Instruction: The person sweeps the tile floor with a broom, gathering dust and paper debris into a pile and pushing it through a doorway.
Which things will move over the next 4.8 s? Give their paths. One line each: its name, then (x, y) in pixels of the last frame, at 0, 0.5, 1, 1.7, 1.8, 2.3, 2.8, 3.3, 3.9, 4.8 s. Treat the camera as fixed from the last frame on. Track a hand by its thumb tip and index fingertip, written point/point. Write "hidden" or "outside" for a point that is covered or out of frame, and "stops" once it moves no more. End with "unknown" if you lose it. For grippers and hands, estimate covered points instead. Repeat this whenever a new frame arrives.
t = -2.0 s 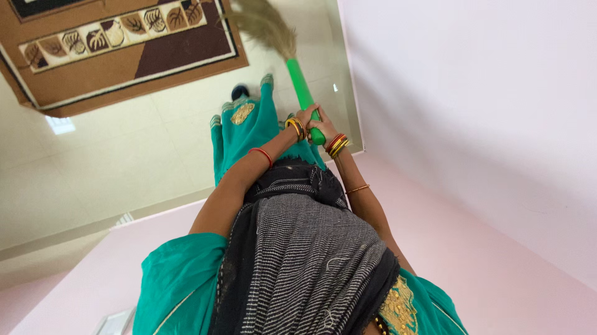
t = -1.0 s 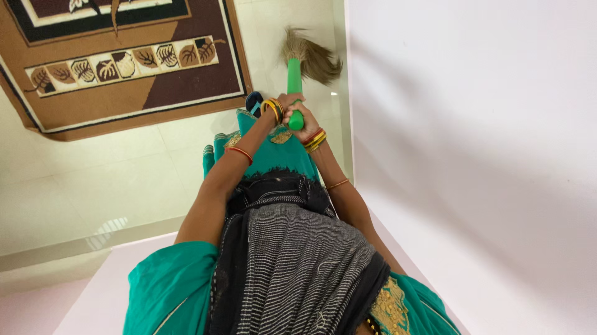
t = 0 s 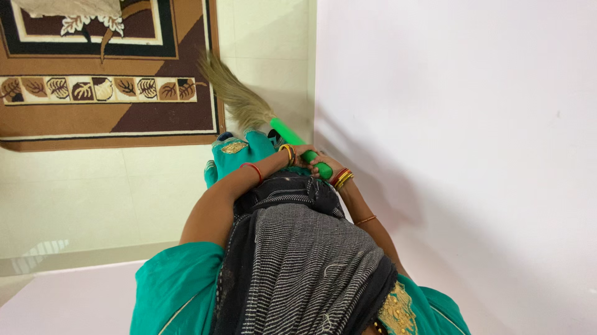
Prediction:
grass broom with green handle: (276, 124) (293, 66) (286, 68) (251, 28) (259, 28) (262, 13) (248, 28) (257, 45) (255, 69) (262, 83)
left hand: (322, 148)/(322, 156) (322, 123)/(317, 128) (319, 109)/(318, 118) (290, 66)/(287, 81) (291, 67)/(291, 81) (279, 63)/(274, 81) (270, 71)/(263, 87) (275, 86)/(268, 102) (273, 107)/(269, 120) (281, 113)/(277, 124)
right hand: (309, 162)/(306, 157) (312, 147)/(320, 119) (300, 119)/(302, 111) (267, 77)/(272, 67) (264, 73)/(269, 67) (253, 71)/(263, 63) (245, 75)/(252, 70) (251, 94)/(260, 86) (255, 118)/(261, 107) (268, 125)/(270, 119)

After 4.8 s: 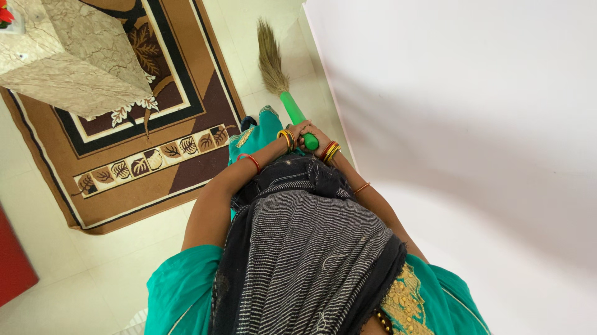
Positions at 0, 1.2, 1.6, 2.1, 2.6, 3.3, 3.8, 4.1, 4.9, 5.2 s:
grass broom with green handle: (285, 96) (296, 105) (294, 106) (293, 100) (289, 96) (291, 34) outside outside outside outside
left hand: (310, 116)/(310, 128) (320, 124)/(318, 136) (317, 123)/(315, 136) (315, 115)/(314, 128) (312, 114)/(310, 126) (310, 68)/(309, 82) (274, 23)/(271, 32) (279, 31)/(272, 41) outside/(256, 11) outside
right hand: (302, 131)/(303, 125) (313, 137)/(311, 140) (310, 136)/(309, 137) (308, 127)/(306, 129) (306, 125)/(304, 127) (300, 83)/(307, 72) (263, 41)/(273, 22) (258, 35)/(260, 37) (244, 1)/(247, 6) outside

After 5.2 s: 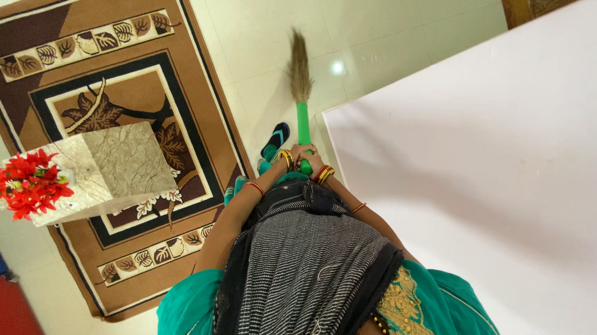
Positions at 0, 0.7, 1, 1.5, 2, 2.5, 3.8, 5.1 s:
grass broom with green handle: (302, 106) (275, 88) (314, 55) (266, 48) (320, 5) outside outside outside
left hand: (315, 146)/(308, 155) (312, 114)/(307, 124) (321, 99)/(318, 108) (304, 84)/(300, 98) (328, 49)/(320, 62) (278, 7)/(271, 22) outside outside
right hand: (296, 154)/(298, 147) (296, 123)/(296, 123) (304, 111)/(312, 101) (296, 98)/(297, 83) (307, 56)/(313, 50) (270, 17)/(268, 8) outside outside

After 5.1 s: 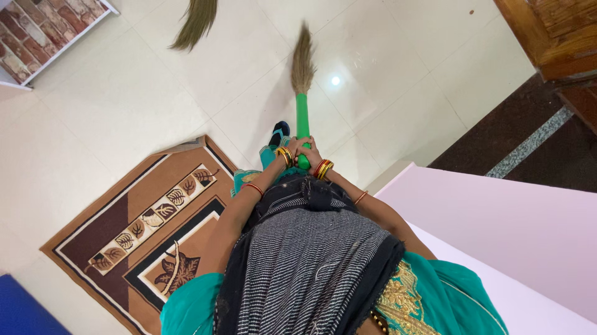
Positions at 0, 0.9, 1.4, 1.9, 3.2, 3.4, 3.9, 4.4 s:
grass broom with green handle: (301, 97) (277, 155) (303, 196) (335, 267) outside outside outside outside
left hand: (312, 137)/(303, 144) (300, 180)/(299, 189) (330, 218)/(325, 227) (356, 289)/(351, 295) outside outside outside outside
right hand: (296, 151)/(302, 134) (292, 197)/(293, 178) (318, 234)/(318, 217) (347, 306)/(345, 284) outside outside outside outside

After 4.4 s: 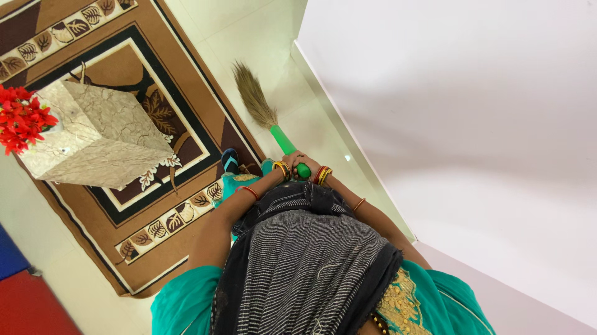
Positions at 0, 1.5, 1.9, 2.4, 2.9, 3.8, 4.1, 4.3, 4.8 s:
grass broom with green handle: (275, 129) (285, 139) (286, 142) (280, 135) (265, 97) outside outside outside outside
left hand: (304, 149)/(302, 158) (313, 159)/(313, 167) (315, 163)/(314, 170) (306, 154)/(306, 163) (282, 117)/(282, 126) (259, 24)/(258, 39) outside outside outside
right hand: (292, 161)/(291, 158) (303, 172)/(303, 171) (306, 175)/(306, 174) (296, 169)/(296, 168) (268, 129)/(271, 123) (238, 27)/(239, 28) outside outside outside

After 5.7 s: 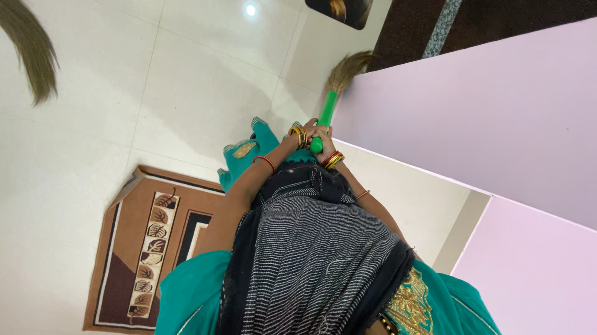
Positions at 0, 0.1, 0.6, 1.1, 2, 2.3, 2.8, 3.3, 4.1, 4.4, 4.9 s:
grass broom with green handle: (333, 95) (321, 89) (239, 53) (243, 120) (192, 83) (195, 70) outside outside outside outside outside
left hand: (330, 126)/(319, 117) (324, 122)/(311, 113) (284, 94)/(277, 93) (287, 97)/(296, 109) (255, 74)/(265, 86) (246, 63)/(254, 72) (233, 12)/(231, 20) (194, 9)/(197, 28) outside outside outside
right hand: (315, 131)/(323, 122) (310, 128)/(316, 119) (284, 119)/(284, 90) (305, 116)/(285, 105) (275, 92)/(255, 81) (251, 77)/(240, 68) (224, 41)/(226, 19) (195, 27)/(194, 17) outside outside outside

